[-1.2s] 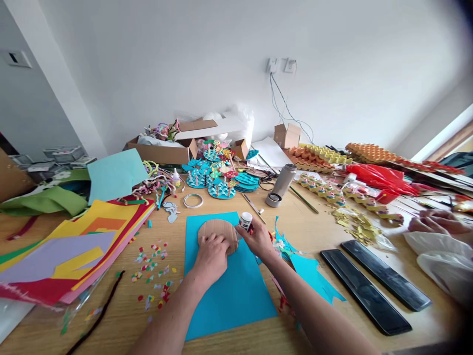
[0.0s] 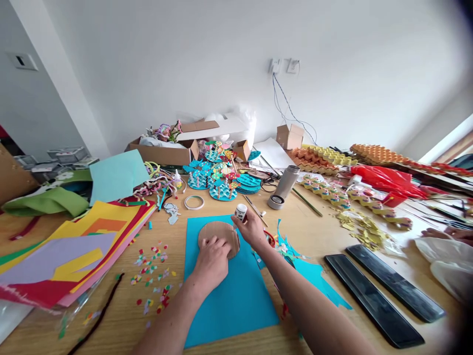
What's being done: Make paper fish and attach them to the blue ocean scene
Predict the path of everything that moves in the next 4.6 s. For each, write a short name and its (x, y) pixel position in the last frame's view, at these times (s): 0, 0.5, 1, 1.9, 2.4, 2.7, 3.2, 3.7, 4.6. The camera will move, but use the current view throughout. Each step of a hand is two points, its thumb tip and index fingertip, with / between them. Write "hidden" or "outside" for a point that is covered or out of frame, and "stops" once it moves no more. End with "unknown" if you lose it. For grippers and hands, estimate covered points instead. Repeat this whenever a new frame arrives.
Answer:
small white glue bottle: (240, 213) (240, 211) (237, 208) (211, 209) (210, 210) (207, 211) (210, 209) (208, 211) (211, 208)
left hand: (223, 255)/(230, 256) (223, 255)/(230, 257) (224, 254)/(230, 257) (218, 251)/(220, 250) (219, 253)/(220, 248) (219, 252)/(220, 242) (219, 252)/(219, 244) (218, 252)/(219, 244) (217, 253)/(219, 248)
right hand: (234, 216)/(237, 218) (234, 215)/(237, 216) (230, 211)/(233, 213) (204, 214)/(207, 216) (203, 215)/(206, 216) (201, 216)/(204, 217) (202, 214)/(205, 215) (202, 214)/(206, 216) (206, 210)/(210, 213)

